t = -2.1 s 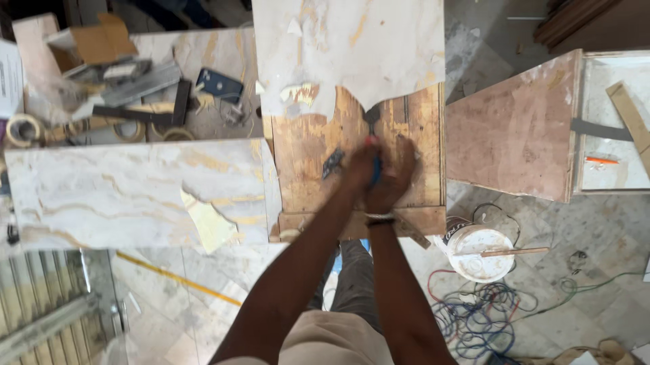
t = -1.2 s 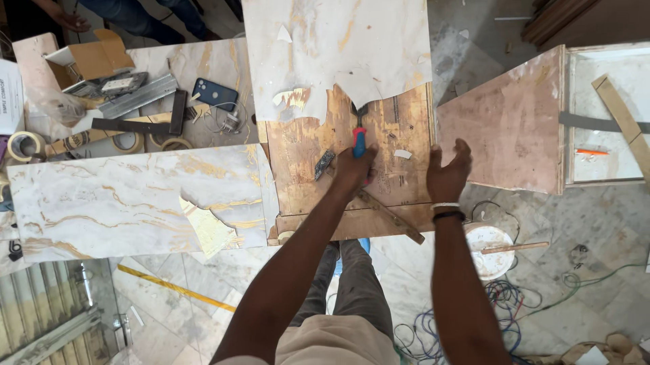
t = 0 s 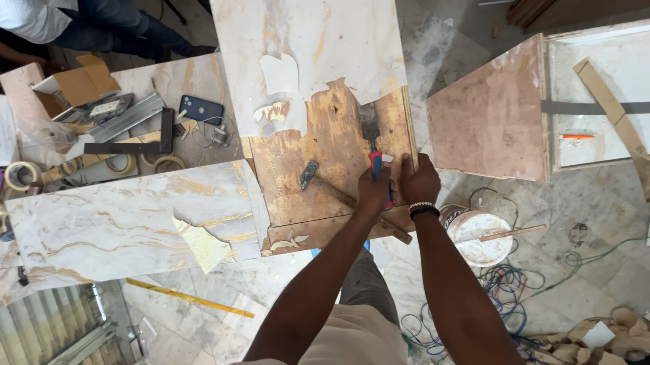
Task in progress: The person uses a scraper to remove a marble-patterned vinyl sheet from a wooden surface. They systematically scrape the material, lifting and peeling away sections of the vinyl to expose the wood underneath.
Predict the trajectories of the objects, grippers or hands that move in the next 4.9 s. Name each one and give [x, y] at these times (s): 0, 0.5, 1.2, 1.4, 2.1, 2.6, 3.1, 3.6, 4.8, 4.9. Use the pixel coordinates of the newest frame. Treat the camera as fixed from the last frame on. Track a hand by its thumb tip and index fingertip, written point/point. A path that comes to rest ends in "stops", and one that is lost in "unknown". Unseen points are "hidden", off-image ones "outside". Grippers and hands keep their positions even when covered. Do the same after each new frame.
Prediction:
chisel scraper with blue and red handle: [375, 154] [369, 148] [364, 128] [361, 127] [376, 147] [387, 143] [401, 147] [398, 147] [387, 138] [386, 125]
left hand: [386, 161]/[389, 172] [381, 162]/[386, 174] [369, 142]/[376, 154] [368, 148]/[372, 159] [379, 163]/[380, 176] [395, 161]/[398, 175] [408, 161]/[412, 171] [409, 157]/[408, 165] [385, 138]/[392, 149] [386, 138]/[393, 149]
right hand: [405, 156]/[413, 160] [387, 183]/[399, 165] [376, 166]/[388, 145] [416, 156]/[431, 145] [408, 150]/[416, 151] [421, 151]/[419, 148] [450, 206]/[455, 190] [450, 224]/[448, 197] [396, 168]/[401, 149] [388, 156]/[398, 137]

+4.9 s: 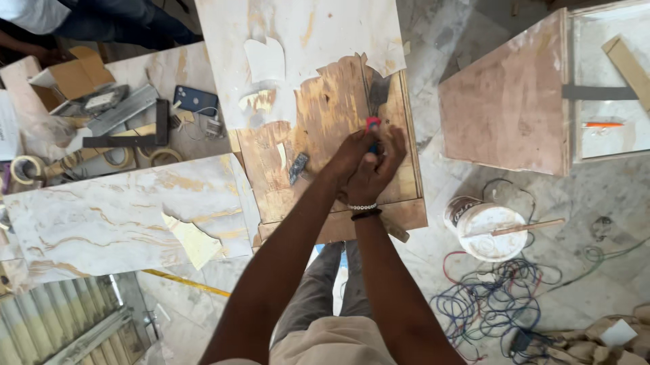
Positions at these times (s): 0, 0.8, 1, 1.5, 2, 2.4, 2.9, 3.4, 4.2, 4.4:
chisel scraper with blue and red handle: [374, 122] [387, 102] [376, 140] [383, 119] [391, 126] [370, 123] [333, 181] [330, 171] [325, 154] [326, 158]
left hand: [373, 136]/[381, 148] [391, 126]/[392, 134] [383, 161]/[386, 173] [401, 132]/[399, 143] [405, 135]/[406, 146] [379, 145]/[381, 149] [353, 190]/[355, 194] [350, 168]/[354, 177] [344, 156]/[351, 165] [347, 161]/[355, 168]
right hand: [370, 156]/[383, 136] [402, 150]/[412, 150] [400, 147]/[409, 149] [400, 163]/[405, 151] [452, 164]/[458, 149] [438, 186]/[450, 165] [401, 180]/[422, 168] [387, 187]/[389, 165] [406, 188]/[409, 155] [373, 190]/[379, 158]

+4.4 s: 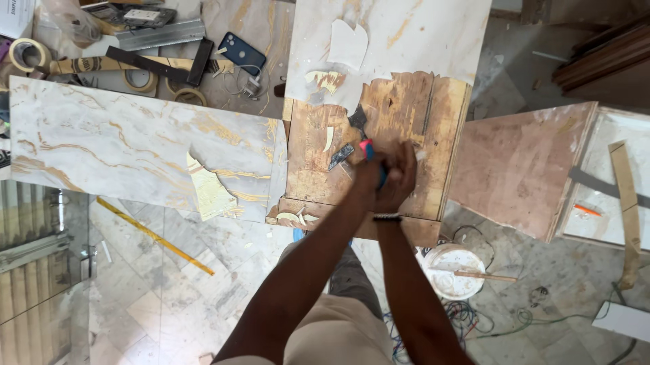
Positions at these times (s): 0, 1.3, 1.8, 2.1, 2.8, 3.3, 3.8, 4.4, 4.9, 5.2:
chisel scraper with blue and red handle: [366, 144] [319, 170] [300, 161] [308, 162] [316, 164] [308, 160] [306, 155] [303, 164] [300, 164] [300, 156]
left hand: [385, 153]/[390, 162] [311, 182]/[328, 180] [293, 190]/[290, 173] [305, 186]/[303, 175] [318, 173]/[324, 192] [304, 173]/[311, 192] [306, 162]/[312, 183] [295, 171]/[307, 193] [296, 169]/[307, 190] [297, 163]/[309, 182]
right hand: [421, 185]/[427, 159] [423, 158]/[438, 152] stops

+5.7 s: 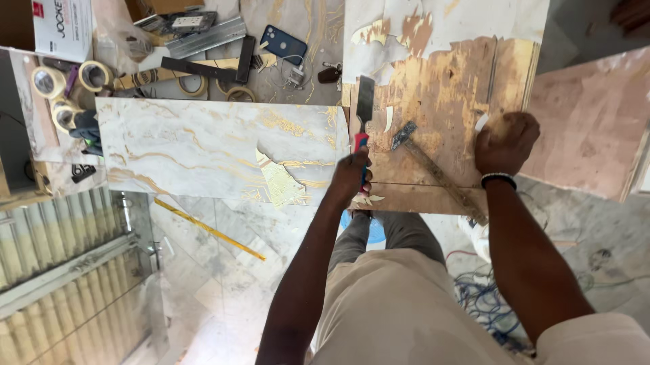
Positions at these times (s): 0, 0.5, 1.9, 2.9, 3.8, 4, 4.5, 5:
chisel scraper with blue and red handle: [362, 137] [377, 134] [380, 116] [354, 147] [354, 143] stops
left hand: [364, 151]/[369, 169] [374, 139]/[382, 160] [377, 117]/[381, 141] [350, 145]/[360, 165] [348, 141]/[354, 154] [353, 138]/[361, 157] [353, 139]/[359, 158] [350, 141]/[357, 161]
right hand: [491, 134]/[506, 121] [488, 139]/[506, 129] [375, 158]/[392, 130] [363, 223]/[368, 195] [327, 184]/[327, 177] [321, 252]/[321, 246] [319, 234]/[325, 223] [324, 228]/[328, 218]

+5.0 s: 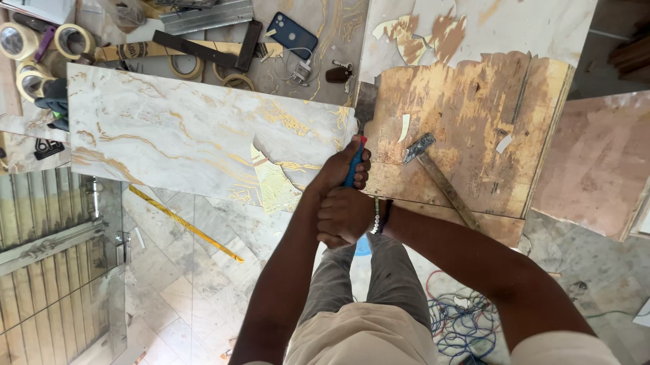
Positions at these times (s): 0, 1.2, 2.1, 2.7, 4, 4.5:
chisel scraper with blue and red handle: [361, 139] [362, 132] [354, 120] [359, 116] [356, 110] [366, 87]
left hand: [355, 138]/[362, 161] [366, 144]/[368, 164] [352, 129]/[355, 153] [362, 121]/[362, 145] [359, 115]/[360, 140] [379, 100]/[375, 125]
right hand: [322, 235]/[328, 223] [431, 179]/[456, 155] [429, 173]/[447, 156] [427, 176]/[442, 160] [418, 174]/[438, 159] [416, 173]/[439, 156]

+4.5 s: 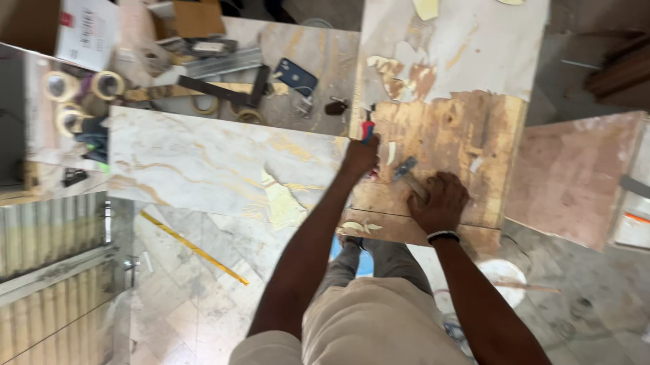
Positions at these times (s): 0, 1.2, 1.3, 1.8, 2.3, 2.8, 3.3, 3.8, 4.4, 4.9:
chisel scraper with blue and red handle: [368, 125] [367, 118] [369, 116] [461, 163] [400, 164] [402, 156] [398, 155] [394, 154] stops
hammer with wooden handle: [433, 205] [433, 205] [433, 205] [433, 205] [433, 205] [433, 205] [433, 205] [434, 220] [468, 247] [411, 268]
left hand: [379, 134]/[377, 155] [380, 126]/[377, 146] [381, 128]/[374, 145] [462, 183]/[451, 201] [398, 170]/[401, 187] [395, 158]/[404, 177] [393, 159]/[400, 179] [398, 167]/[387, 162] [344, 177]/[335, 159] [334, 174]/[335, 160]
right hand: [414, 195]/[432, 179] [415, 196]/[430, 182] [414, 196]/[430, 181] [411, 207]/[426, 193] [413, 200]/[430, 187] [413, 202]/[429, 187] [412, 205]/[427, 189] [447, 233]/[461, 226] [475, 260]/[480, 242] [429, 271]/[419, 253]

